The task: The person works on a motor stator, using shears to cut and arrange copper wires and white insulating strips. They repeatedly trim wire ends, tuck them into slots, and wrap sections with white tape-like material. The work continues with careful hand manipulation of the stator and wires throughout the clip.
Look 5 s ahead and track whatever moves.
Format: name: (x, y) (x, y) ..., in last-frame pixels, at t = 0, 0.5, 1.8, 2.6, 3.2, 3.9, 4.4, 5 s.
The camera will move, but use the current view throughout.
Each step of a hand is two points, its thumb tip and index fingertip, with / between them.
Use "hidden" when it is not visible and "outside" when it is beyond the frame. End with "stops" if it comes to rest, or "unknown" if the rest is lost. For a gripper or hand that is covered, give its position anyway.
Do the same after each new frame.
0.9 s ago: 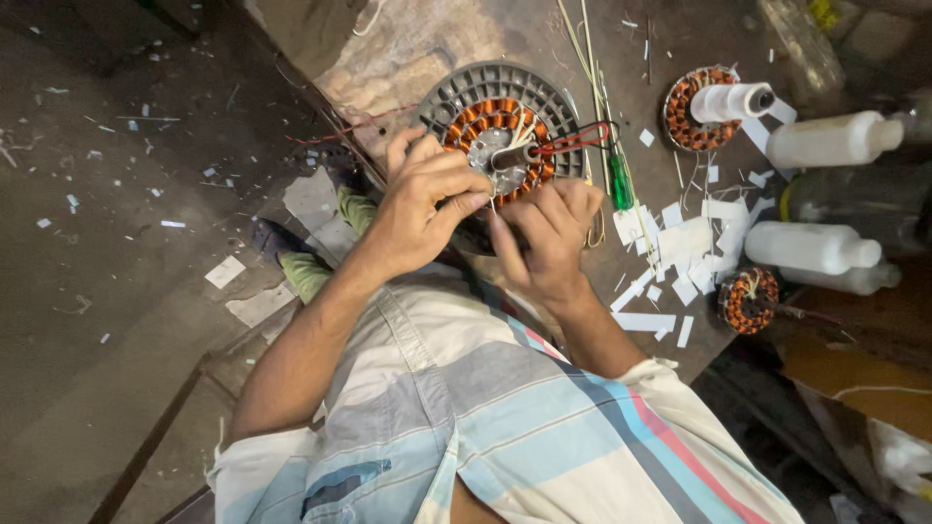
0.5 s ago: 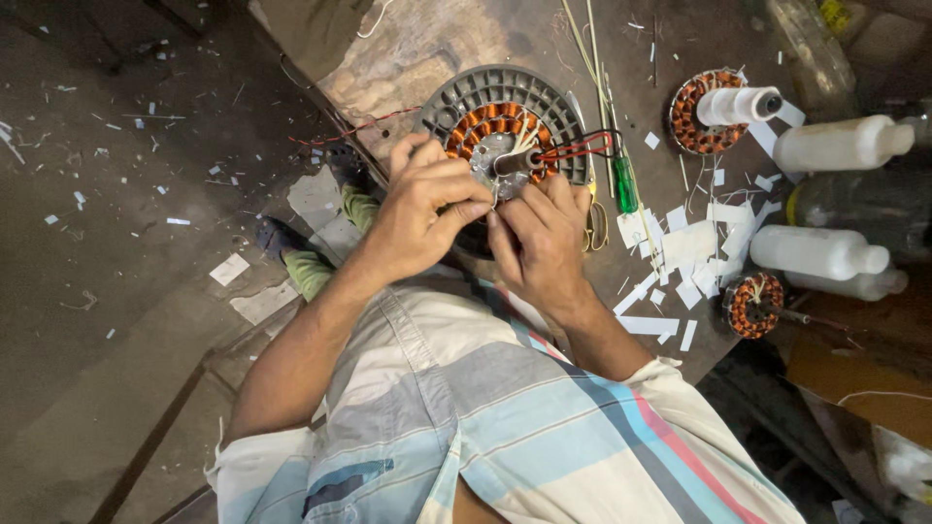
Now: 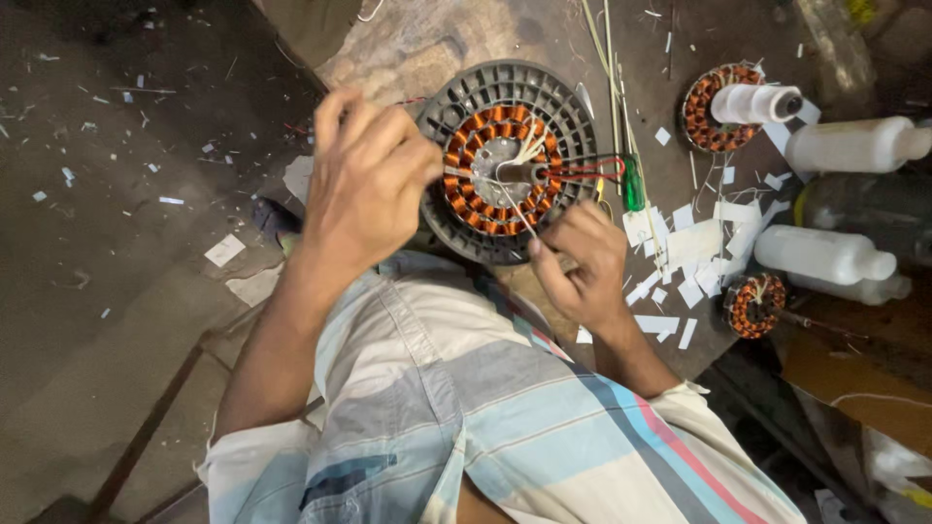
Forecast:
copper-wound stator with red and black leads: (501, 169) (520, 181) (511, 160) (521, 161) (527, 157) (511, 162) (544, 158) (534, 170)
large brass-handled shears: (596, 160) (596, 160) (610, 216) (563, 274) (526, 223) (615, 280) (778, 309) (690, 228)
piece of white tying string: (501, 186) (510, 234) (490, 196) (505, 167) (502, 208) (459, 200) (548, 178) (669, 148)
left hand: (444, 164)/(440, 172) (488, 223)/(475, 219) (499, 165)/(490, 151) (500, 184)/(497, 172) (513, 195)/(507, 181) (474, 194)/(470, 186) (656, 256)/(680, 243) (559, 180)/(551, 132)
right hand: (532, 243)/(542, 248) (550, 251)/(535, 264) (603, 251)/(601, 270) (635, 323)/(585, 342) (575, 293)/(525, 292) (626, 368)/(576, 326) (736, 394)/(685, 311) (692, 313)/(621, 274)

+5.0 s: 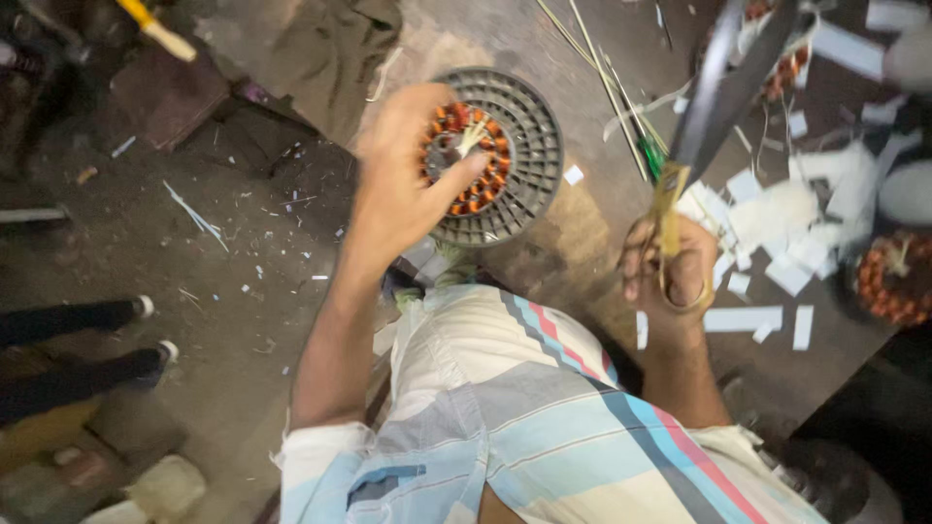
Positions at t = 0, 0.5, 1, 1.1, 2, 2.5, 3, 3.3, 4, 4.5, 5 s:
copper-wound stator with red and black leads: (462, 159) (436, 160) (440, 155) (442, 158) (463, 155) stops
large brass-handled shears: (676, 172) (528, 227) (461, 140) (449, 126) (548, 198) (528, 177) (539, 178) (540, 181) (533, 149) (537, 151) (586, 167)
left hand: (473, 158)/(441, 121) (404, 88)/(465, 126) (412, 67)/(465, 113) (413, 66)/(472, 116) (465, 105)/(461, 94) (470, 116)/(456, 106) (482, 120)/(475, 110) (480, 118)/(456, 122) (477, 126)/(463, 119) (478, 127)/(452, 125) (474, 130)/(471, 106)
right hand: (702, 259)/(635, 242) (612, 284)/(548, 290) (483, 230)/(473, 195) (474, 219)/(454, 184) (543, 266)/(551, 230) (524, 239)/(530, 217) (528, 237)/(545, 208) (526, 240)/(543, 212) (524, 207)/(556, 185) (530, 201)/(558, 195) (583, 252)/(574, 214)

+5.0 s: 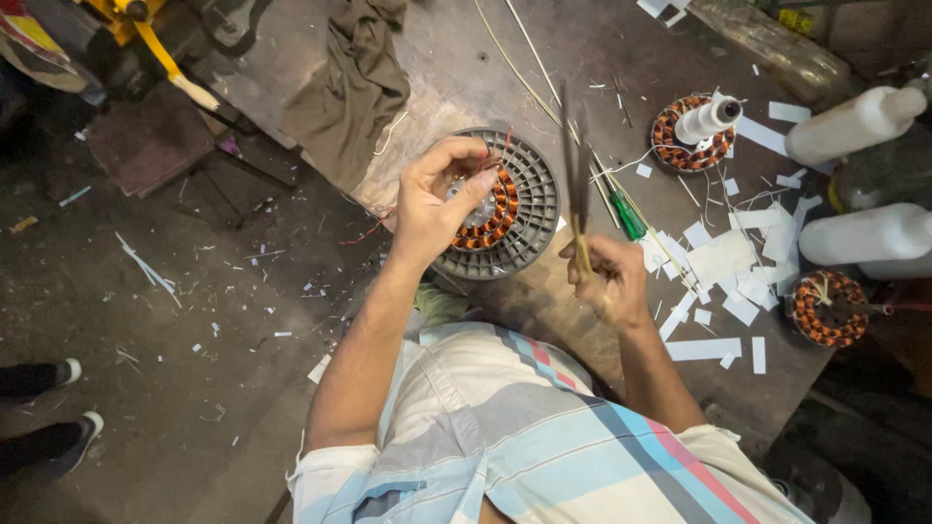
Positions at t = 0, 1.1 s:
large brass-handled shears: (577, 215) (516, 213)
left hand: (490, 179)/(489, 160) (479, 187)/(464, 179)
right hand: (580, 285)/(565, 257) (522, 292)/(538, 240)

